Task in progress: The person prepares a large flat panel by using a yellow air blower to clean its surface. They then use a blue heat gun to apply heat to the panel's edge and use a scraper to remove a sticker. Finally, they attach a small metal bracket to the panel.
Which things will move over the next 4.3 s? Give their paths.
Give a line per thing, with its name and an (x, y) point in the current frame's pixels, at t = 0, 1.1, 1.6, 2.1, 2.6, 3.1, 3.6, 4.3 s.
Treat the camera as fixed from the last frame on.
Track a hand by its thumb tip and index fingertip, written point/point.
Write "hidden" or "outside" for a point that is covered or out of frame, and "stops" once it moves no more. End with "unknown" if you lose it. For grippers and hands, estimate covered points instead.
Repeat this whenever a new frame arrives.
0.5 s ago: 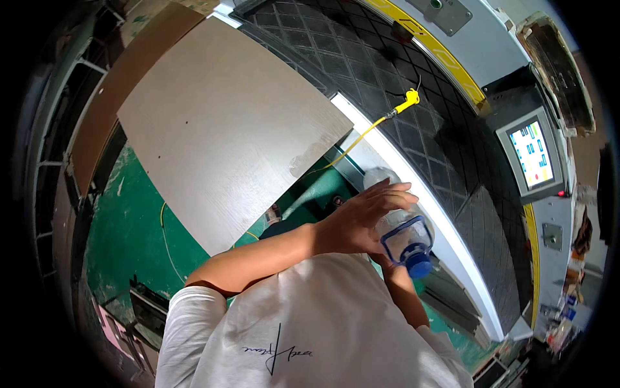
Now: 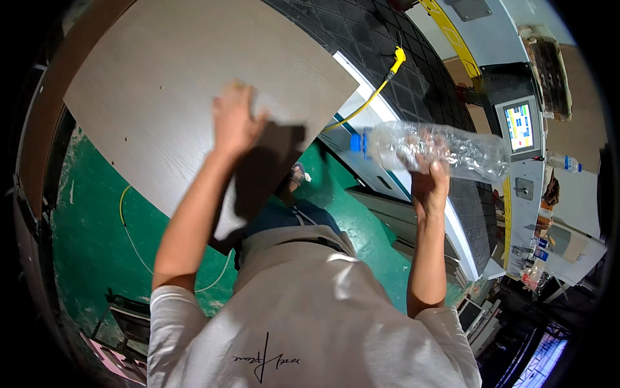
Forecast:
clear plastic bottle with blue cap: (431, 150) (384, 107) (384, 112) (382, 120) (379, 106) (360, 113) (373, 85) (394, 55)
left hand: (265, 113)/(253, 88) (228, 88)/(214, 72) (228, 87)/(214, 72) unknown
right hand: (430, 162)/(432, 137) (379, 104)/(385, 102) (385, 107)/(384, 108) (377, 120)/(382, 118) (354, 118)/(376, 107) (332, 125)/(357, 107) (343, 102)/(367, 89) (370, 65)/(392, 62)

